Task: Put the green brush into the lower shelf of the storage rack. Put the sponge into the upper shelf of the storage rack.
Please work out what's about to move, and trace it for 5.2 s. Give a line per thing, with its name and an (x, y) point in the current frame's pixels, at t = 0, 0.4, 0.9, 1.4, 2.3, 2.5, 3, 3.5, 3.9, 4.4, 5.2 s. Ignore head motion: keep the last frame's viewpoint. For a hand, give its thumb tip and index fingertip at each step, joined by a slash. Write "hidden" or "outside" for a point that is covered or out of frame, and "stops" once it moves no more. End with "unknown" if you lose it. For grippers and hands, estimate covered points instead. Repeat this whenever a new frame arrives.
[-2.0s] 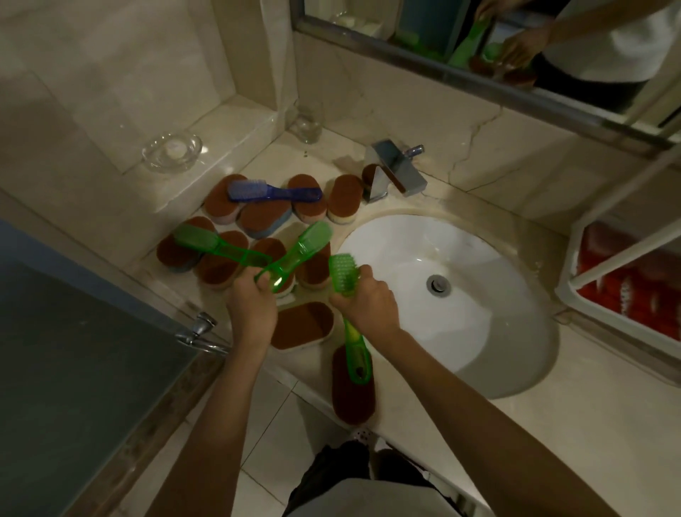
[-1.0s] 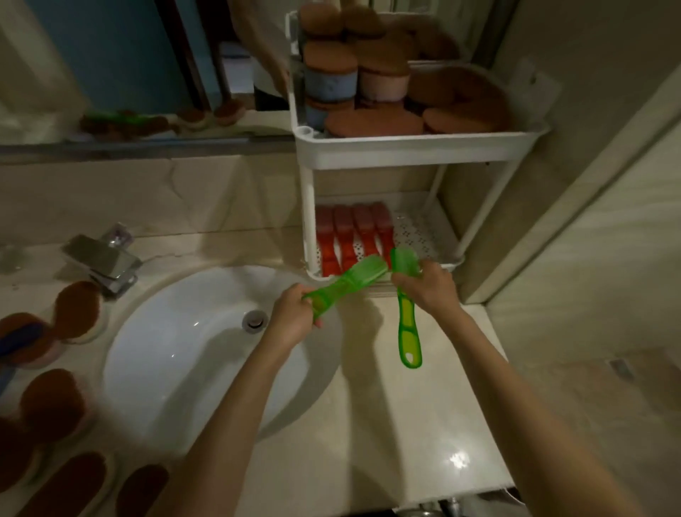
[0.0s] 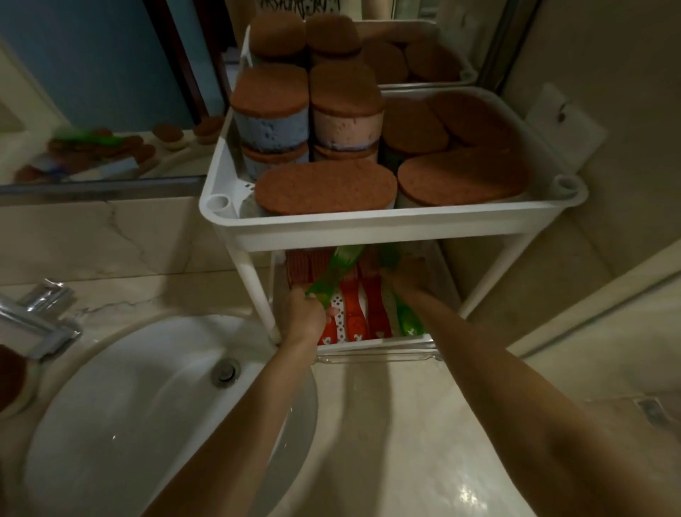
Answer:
green scrub brush: (334, 273) (337, 275) (381, 271) (415, 274) (419, 270) (417, 266) (417, 268) (420, 288) stops
left hand: (306, 294)/(317, 290) (309, 301)/(318, 290) (359, 301)/(364, 293) (360, 298)/(357, 294) (366, 313)/(387, 291) (371, 318)/(389, 311) (365, 315)/(388, 308) (279, 347)/(293, 331) outside outside outside
right hand: (377, 262)/(388, 264) (388, 269)/(392, 284) (369, 277)/(374, 282) (400, 268)/(414, 265) (420, 277)/(423, 274) (416, 274)/(416, 272) (420, 288)/(426, 278) (340, 330)/(336, 315) (99, 507)/(103, 478) outside outside/(73, 449)

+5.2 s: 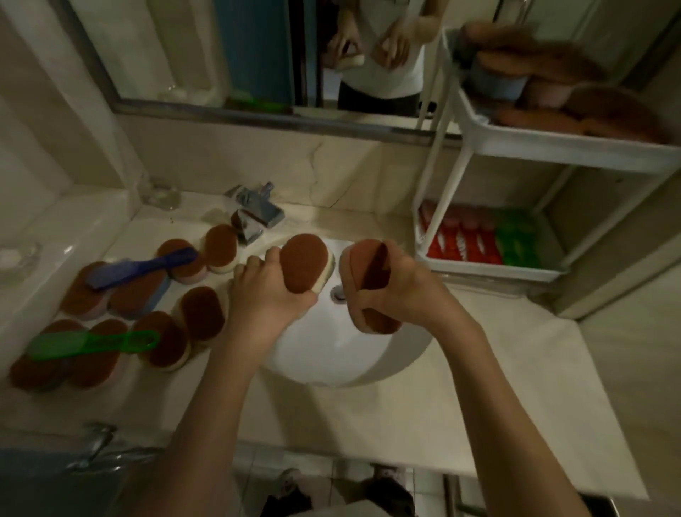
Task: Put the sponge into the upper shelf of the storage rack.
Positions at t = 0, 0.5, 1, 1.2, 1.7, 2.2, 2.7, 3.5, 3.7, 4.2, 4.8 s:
yellow sponge with brown top: (301, 267) (537, 110) (619, 36) (612, 2) (573, 24) (555, 38) (561, 26) outside (662, 62) (645, 86) (653, 90)
pink sponge with brown top: (369, 286) (612, 139) outside (643, 69) (601, 79) (592, 82) (595, 77) (603, 86) stops
left hand: (315, 291)/(280, 250) (540, 141)/(512, 79) (649, 32)/outside outside outside/(549, 13) outside/(519, 31) outside/(521, 7) (627, 46)/(621, 22) (605, 68)/(592, 58) stops
right hand: (345, 291)/(375, 241) (592, 147)/(625, 87) (678, 45)/outside (641, 37)/(638, 55) (585, 56)/(590, 71) (577, 60)/(583, 69) (607, 35)/(594, 56) outside outside (661, 64)/(648, 73) (652, 62)/(647, 72)

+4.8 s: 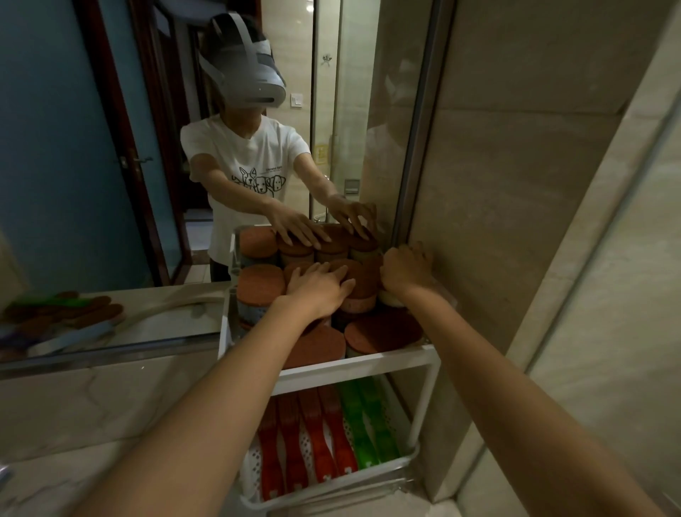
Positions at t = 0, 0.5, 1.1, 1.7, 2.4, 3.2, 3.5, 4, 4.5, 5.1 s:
yellow sponge with brown top: hidden hidden outside outside outside outside outside (158, 366) (307, 330) (304, 330)
pink sponge with brown top: hidden hidden outside outside outside outside outside (258, 354) (387, 315) (383, 321)
left hand: (353, 277)/(345, 263) (254, 255)/(256, 253) outside outside outside outside outside (195, 431)/(182, 291) (298, 353)/(333, 271) (312, 354)/(318, 278)
right hand: (386, 263)/(390, 266) (308, 272)/(311, 251) outside outside outside outside outside (253, 389)/(276, 289) (374, 331)/(375, 268) (378, 337)/(362, 285)

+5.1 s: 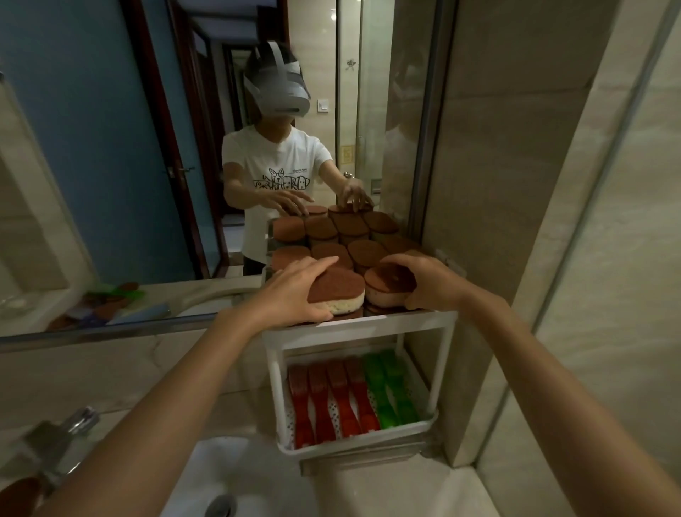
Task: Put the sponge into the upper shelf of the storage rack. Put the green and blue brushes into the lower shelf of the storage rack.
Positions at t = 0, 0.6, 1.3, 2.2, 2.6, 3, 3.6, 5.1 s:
green scrub brush: outside outside outside outside outside outside outside (292, 500)
blue scrub brush: outside outside outside outside outside outside outside (349, 507)
left hand: (335, 312)/(339, 250) (335, 313)/(343, 268) (306, 270)/(314, 246) outside outside outside outside (293, 497)/(292, 487)
right hand: (392, 300)/(378, 258) (397, 303)/(375, 268) (360, 289)/(347, 255) outside outside outside outside (356, 496)/(358, 503)

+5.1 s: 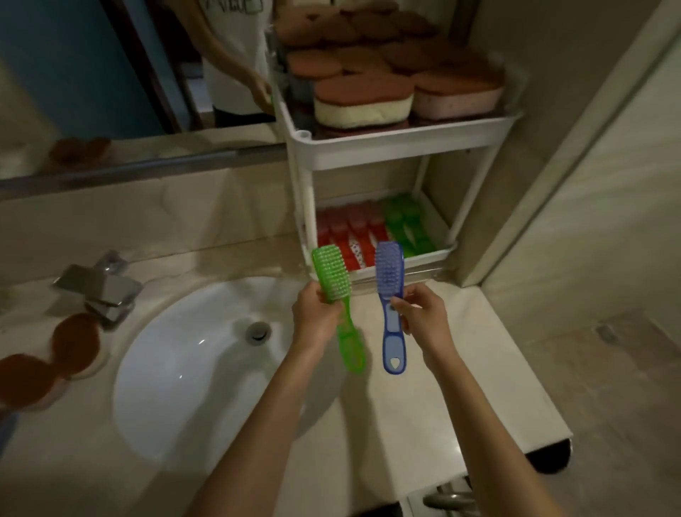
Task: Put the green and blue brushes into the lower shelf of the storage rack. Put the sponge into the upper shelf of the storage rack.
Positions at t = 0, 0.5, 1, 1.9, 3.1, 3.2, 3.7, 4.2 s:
green scrub brush: (339, 306) (358, 253) stops
blue scrub brush: (392, 307) (402, 229) (398, 231) (394, 239) stops
left hand: (337, 306)/(337, 297) (353, 256)/(353, 247) (363, 254)/(351, 248) (354, 260)/(352, 244) (10, 480)/(31, 460) outside outside outside
right hand: (394, 301)/(399, 304) (409, 227)/(414, 221) (402, 226)/(401, 216) (387, 244)/(387, 236) (69, 449)/(75, 419) outside/(7, 468) outside outside

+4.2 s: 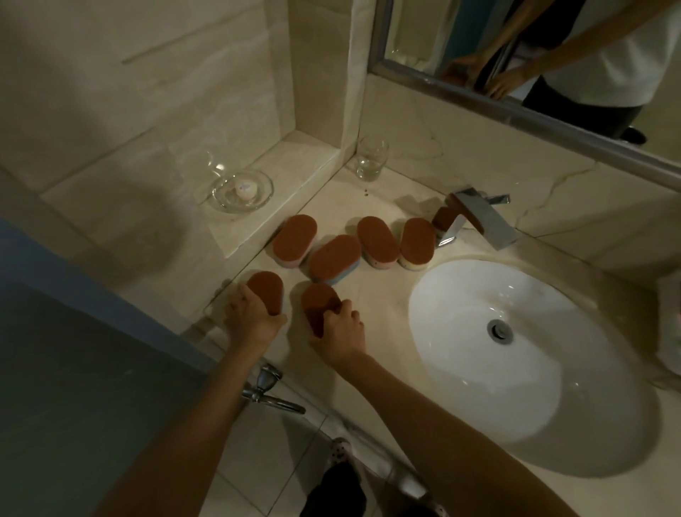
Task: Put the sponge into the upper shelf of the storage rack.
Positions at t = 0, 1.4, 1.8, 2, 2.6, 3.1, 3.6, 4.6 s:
blue sponge with brown top: (263, 295) outside outside outside outside outside outside hidden
pink sponge with brown top: (321, 308) outside outside outside outside outside outside hidden
left hand: (285, 314)/(236, 279) outside outside outside outside outside outside (419, 266)/(411, 261)
right hand: (314, 335)/(327, 320) outside outside outside outside outside outside (445, 277)/(434, 271)

